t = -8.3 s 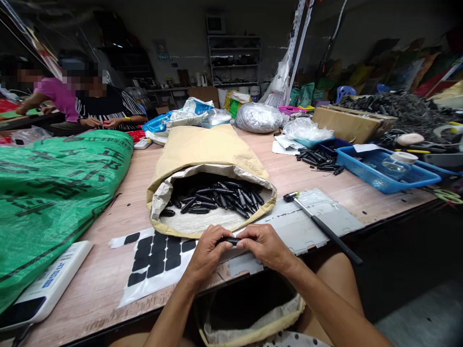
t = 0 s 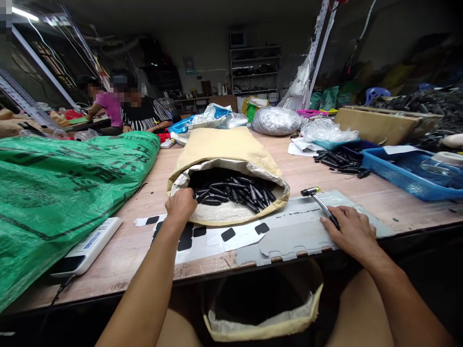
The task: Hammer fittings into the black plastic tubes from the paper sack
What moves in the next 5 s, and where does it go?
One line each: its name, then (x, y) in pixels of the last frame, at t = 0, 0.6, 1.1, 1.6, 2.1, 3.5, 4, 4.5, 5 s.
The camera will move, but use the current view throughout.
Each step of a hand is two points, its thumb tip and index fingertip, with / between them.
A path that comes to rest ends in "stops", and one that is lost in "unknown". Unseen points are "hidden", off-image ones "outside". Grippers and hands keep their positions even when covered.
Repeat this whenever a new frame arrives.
small mallet with yellow tip and black handle: (333, 220) (339, 223) (284, 250) (265, 257) (295, 237) (335, 226) (335, 223) (337, 226) (279, 246)
black plastic tube: (184, 199) (244, 225) (240, 232) (235, 230) (239, 227) hidden hidden hidden hidden
black plastic tube: (211, 202) (211, 202) (211, 202) (211, 202) (211, 202) (211, 202) (213, 203) (242, 229) (241, 229)
left hand: (197, 201)/(197, 197) (250, 226)/(248, 227) (245, 236)/(246, 230) (243, 233)/(245, 231) (244, 231)/(245, 230) (273, 308)/(278, 301) (213, 206)/(212, 203) (246, 233)/(245, 229) (243, 233)/(243, 228)
right hand: (326, 217)/(328, 211) (330, 216)/(331, 219) (286, 254)/(280, 229) (272, 265)/(258, 236) (296, 239)/(289, 220) (321, 212)/(323, 206) (320, 211)/(322, 206) (318, 209)/(320, 209) (276, 238)/(265, 222)

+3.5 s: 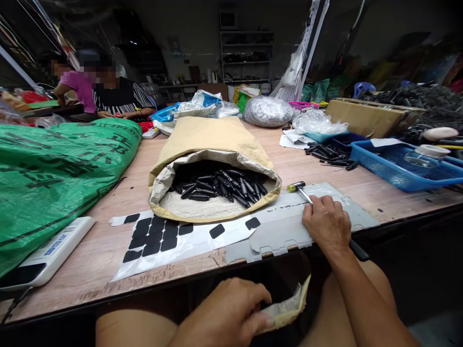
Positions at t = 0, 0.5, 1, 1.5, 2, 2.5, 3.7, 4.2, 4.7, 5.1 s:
small mallet with yellow tip and black handle: (326, 220) (325, 218) (326, 219) (272, 244) (272, 246) (326, 227) (332, 221) stops
black plastic tube: (199, 198) (200, 198) (231, 225) (229, 225) (229, 225) (229, 221) (257, 300) hidden hidden hidden
black plastic tube: hidden hidden (205, 195) (205, 195) (205, 195) (205, 195) (205, 195) (206, 195) (218, 210) (230, 223)
left hand: (262, 307)/(267, 298) (201, 201)/(199, 198) (236, 229)/(234, 225) (232, 230)/(232, 224) (232, 230)/(232, 224) (232, 220)/(232, 226) (255, 299)/(253, 309) (210, 201)/(213, 200) (222, 213)/(220, 211) (235, 228)/(232, 223)
right hand: (311, 205)/(312, 199) (310, 204)/(311, 199) (308, 202)/(310, 202) (267, 235)/(255, 218) (264, 239)/(250, 220) (307, 209)/(305, 202) (315, 203)/(313, 198) stops

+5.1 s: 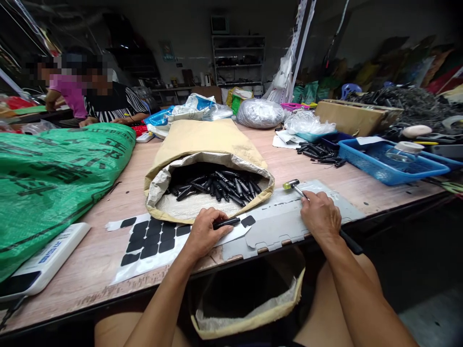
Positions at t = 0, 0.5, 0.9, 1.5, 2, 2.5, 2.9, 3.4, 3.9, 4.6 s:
small mallet with yellow tip and black handle: (322, 216) (269, 240) (268, 244) (304, 228) (319, 223) stops
black plastic tube: (226, 223) (226, 222) (225, 222) (227, 222) (226, 222) (233, 232) hidden hidden hidden hidden
black plastic tube: hidden hidden hidden hidden hidden hidden hidden hidden (238, 202) (227, 222)
left hand: (231, 226)/(229, 222) (229, 228)/(228, 221) (230, 227)/(227, 223) (229, 227)/(227, 223) (228, 222)/(229, 223) (234, 234)/(235, 238) (239, 292)/(242, 284) (241, 214)/(246, 214) (236, 205)/(237, 203) (230, 225)/(230, 221)
right hand: (306, 199)/(305, 193) (262, 229)/(248, 212) (259, 236)/(240, 217) (287, 210)/(282, 198) (299, 204)/(298, 197) stops

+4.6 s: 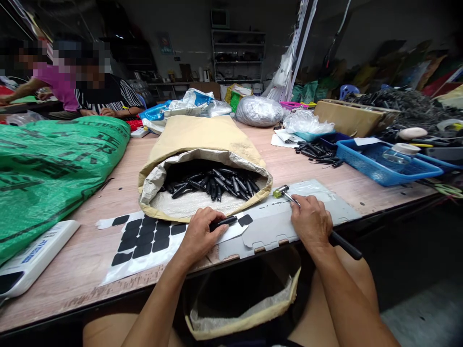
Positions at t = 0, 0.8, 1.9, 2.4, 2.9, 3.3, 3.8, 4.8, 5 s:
small mallet with yellow tip and black handle: (316, 223) (264, 246) (315, 228) (316, 227) (316, 228) (317, 228) (316, 227) (267, 245) (261, 248)
black plastic tube: (224, 222) (221, 222) (222, 219) (237, 238) hidden hidden hidden hidden hidden
black plastic tube: (179, 191) (179, 191) (179, 191) (179, 191) (179, 191) (180, 188) (193, 201) (224, 223) (222, 223)
left hand: (227, 225)/(227, 221) (225, 226)/(227, 224) (220, 211)/(215, 228) (235, 236)/(233, 248) unknown
right hand: (295, 203)/(294, 197) (253, 234)/(235, 217) (294, 207)/(291, 198) (293, 206)/(290, 197) (293, 206)/(290, 197) (294, 206)/(290, 198) (293, 206)/(290, 198) (250, 227)/(236, 211) (246, 233)/(229, 217)

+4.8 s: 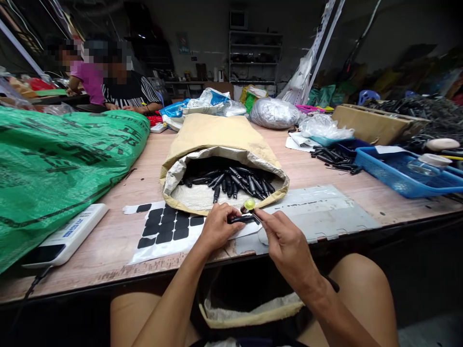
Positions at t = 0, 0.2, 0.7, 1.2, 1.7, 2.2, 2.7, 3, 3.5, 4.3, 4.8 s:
small mallet with yellow tip and black handle: (286, 242) (280, 244) (292, 244) (344, 232) (340, 229) (341, 229) (341, 229) (341, 228) (341, 229) (285, 240) (314, 230)
black plastic tube: (240, 219) (238, 219) (241, 218) (241, 219) (255, 230) hidden hidden hidden hidden hidden hidden
black plastic tube: (216, 195) (216, 195) (216, 195) (216, 195) (216, 195) (216, 195) (216, 190) (218, 196) (237, 217) stops
left hand: (242, 224)/(240, 219) (242, 223)/(238, 222) (242, 224)/(240, 219) (241, 224)/(240, 218) (254, 236)/(253, 236) (251, 292)/(251, 280) (223, 192)/(215, 196) (224, 201)/(220, 201) (239, 220)/(238, 216) stops
right hand: (269, 224)/(255, 208) (264, 229)/(248, 212) (275, 225)/(261, 208) (321, 206)/(316, 199) (317, 204)/(314, 197) (318, 204)/(315, 197) (318, 204)/(315, 197) (318, 204)/(315, 197) (322, 204)/(317, 195) (267, 223)/(254, 210) (297, 209)/(289, 198)

